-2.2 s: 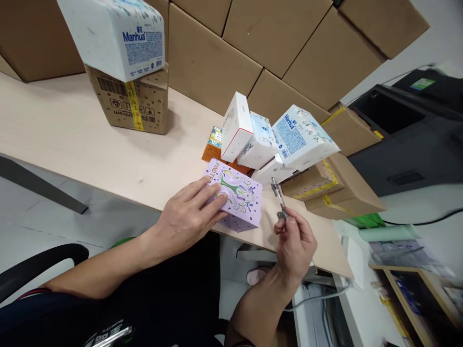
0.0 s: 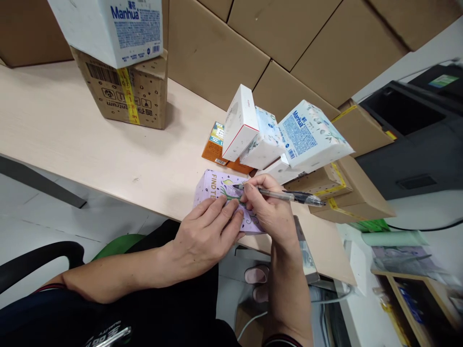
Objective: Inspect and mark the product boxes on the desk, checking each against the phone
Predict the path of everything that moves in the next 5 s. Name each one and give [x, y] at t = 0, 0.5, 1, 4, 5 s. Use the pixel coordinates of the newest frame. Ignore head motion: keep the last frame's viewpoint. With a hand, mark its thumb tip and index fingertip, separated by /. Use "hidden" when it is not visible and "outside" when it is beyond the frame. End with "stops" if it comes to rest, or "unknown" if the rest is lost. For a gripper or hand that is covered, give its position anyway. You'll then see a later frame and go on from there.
purple tea box: [225, 198] [234, 197] [234, 198] [218, 182] [238, 200]
black and clear pen: [279, 194] [287, 206] hidden hidden hidden
smartphone in clear case: [305, 253] [305, 253] [305, 253] [247, 273] [299, 235]
left hand: [242, 226]/[241, 212] [235, 221]/[237, 207] [237, 222]/[238, 208] [231, 222]/[239, 207] [222, 224]/[232, 201]
right hand: [246, 182]/[247, 189] [272, 206]/[270, 213] [258, 211]/[255, 208] [278, 238]/[221, 244] [291, 241]/[303, 228]

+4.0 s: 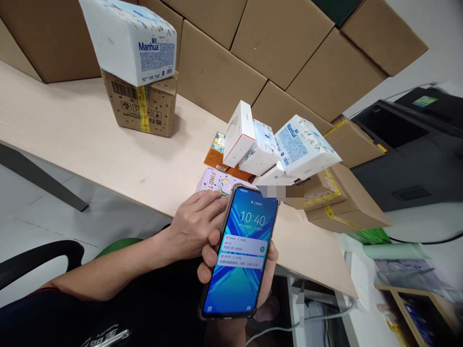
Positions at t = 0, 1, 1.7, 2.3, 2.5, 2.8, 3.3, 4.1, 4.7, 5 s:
purple tea box: [218, 185] [237, 203] [154, 167] [174, 140] [166, 132] [181, 124] stops
smartphone in clear case: [240, 253] [295, 239] [286, 237] [287, 240] [292, 243] stops
white power bank box: [239, 134] [239, 134] [239, 134] [239, 134] [239, 134] [239, 134] [242, 118] [217, 187] [219, 190] [230, 188]
left hand: [229, 219]/[237, 206] [220, 223]/[231, 202] [149, 191]/[141, 151] [184, 156]/[166, 130] [185, 151]/[160, 128] [197, 138]/[179, 124] [233, 142]/[237, 113] [195, 172]/[193, 158] [177, 156]/[192, 159] [170, 161]/[194, 158]
right hand: [271, 234]/[219, 236] [288, 245]/[300, 234] [279, 242]/[293, 232] [276, 248]/[286, 234] [273, 247]/[282, 233] [267, 247]/[275, 233] [239, 230]/[236, 222] [234, 215]/[247, 200] [239, 222]/[252, 207] [249, 217]/[259, 207]

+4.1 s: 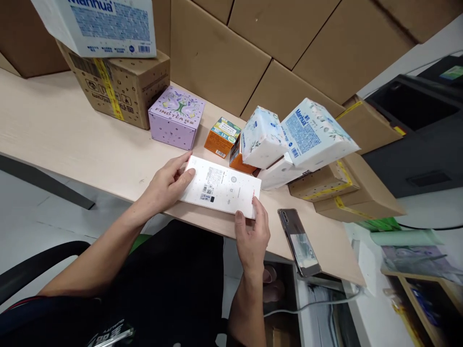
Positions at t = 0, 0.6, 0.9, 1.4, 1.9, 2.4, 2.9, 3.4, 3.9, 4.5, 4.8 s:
black and clear pen: [258, 207] [258, 207] [258, 207] [258, 207] [259, 205] [260, 204] [307, 215] [274, 206] [266, 198] [266, 197] [280, 202]
white power bank box: [221, 187] [222, 190] [233, 188] [236, 183] [232, 190] [227, 192] [229, 193] [216, 187] stops
left hand: [196, 170]/[193, 154] [176, 154]/[192, 156] [167, 160]/[194, 154] [195, 179]/[196, 162] [196, 175]/[198, 160] [190, 180]/[197, 170] [192, 182]/[197, 173] [239, 216]/[245, 207] [239, 216]/[241, 208] stops
right hand: [239, 213]/[253, 196] [245, 219]/[258, 204] [256, 214]/[266, 203] [258, 213]/[264, 200] [251, 213]/[263, 196] [258, 208]/[260, 206] [290, 220]/[291, 224] [252, 192]/[250, 189] [247, 190]/[245, 194] [247, 191]/[243, 195] [265, 192]/[258, 197]

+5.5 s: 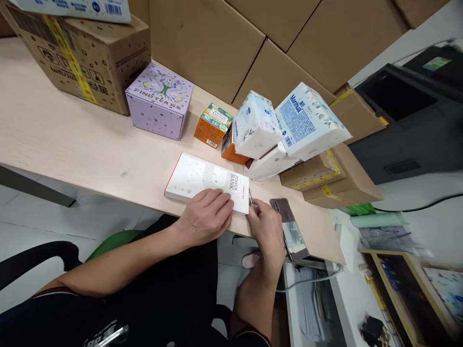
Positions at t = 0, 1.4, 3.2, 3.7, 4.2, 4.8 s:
smartphone in clear case: [291, 229] [320, 243] [234, 232] [235, 233] [309, 247] [289, 221]
right hand: [247, 202]/[244, 205] [333, 258]/[307, 222] [262, 218]/[215, 219] [261, 217]/[221, 202] [319, 246]/[301, 225] [284, 225]/[294, 217]

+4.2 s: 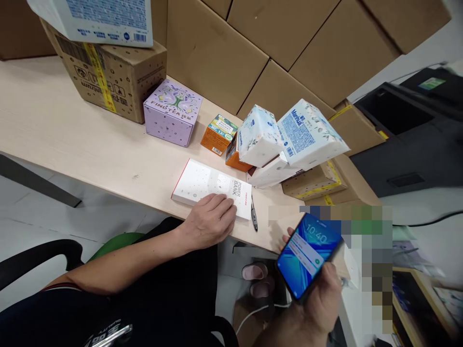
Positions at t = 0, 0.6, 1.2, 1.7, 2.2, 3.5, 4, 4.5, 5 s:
smartphone in clear case: [310, 255] [291, 229] [293, 236] [298, 242] stops
white power bank box: [212, 189] [211, 190] [188, 171] [173, 153] [150, 62] [157, 72] stops
small orange box with green patterned top: [218, 135] [218, 135] [218, 135] [218, 135] [218, 135] [223, 189] [231, 189] [234, 183] [239, 188]
left hand: [233, 214]/[236, 210] [220, 216]/[229, 199] [158, 171]/[161, 165] [145, 166]/[136, 139] [153, 83]/[108, 40] [217, 210]/[218, 185] [215, 198]/[218, 178] [209, 197]/[221, 180] [206, 197]/[222, 183]
right hand: [320, 254]/[302, 233] [285, 233]/[295, 226] [277, 238]/[288, 225] [273, 238]/[280, 228] [268, 238]/[273, 228] [253, 224]/[254, 217] [235, 210]/[240, 193] [232, 208]/[239, 198] [248, 208]/[244, 201]

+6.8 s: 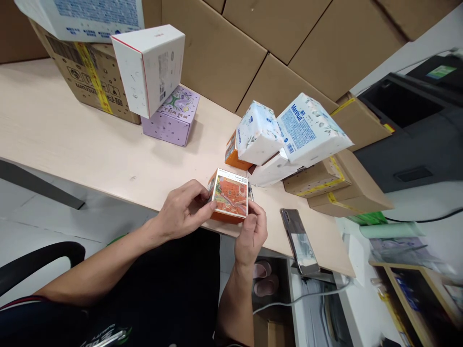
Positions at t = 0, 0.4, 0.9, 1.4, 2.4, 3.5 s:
black and clear pen: hidden [253, 201] [315, 225] [274, 188] [269, 189] [260, 194]
small orange box with green patterned top: [229, 196] [230, 196] [237, 202] [235, 203] [233, 202] [238, 202]
left hand: [213, 202]/[208, 204] [220, 213]/[227, 192] [231, 220]/[235, 200] stops
right hand: [251, 215]/[244, 202] [253, 206]/[256, 207] [304, 214]/[307, 217] [255, 181]/[250, 185] [247, 183]/[242, 185] [264, 203]/[262, 188]

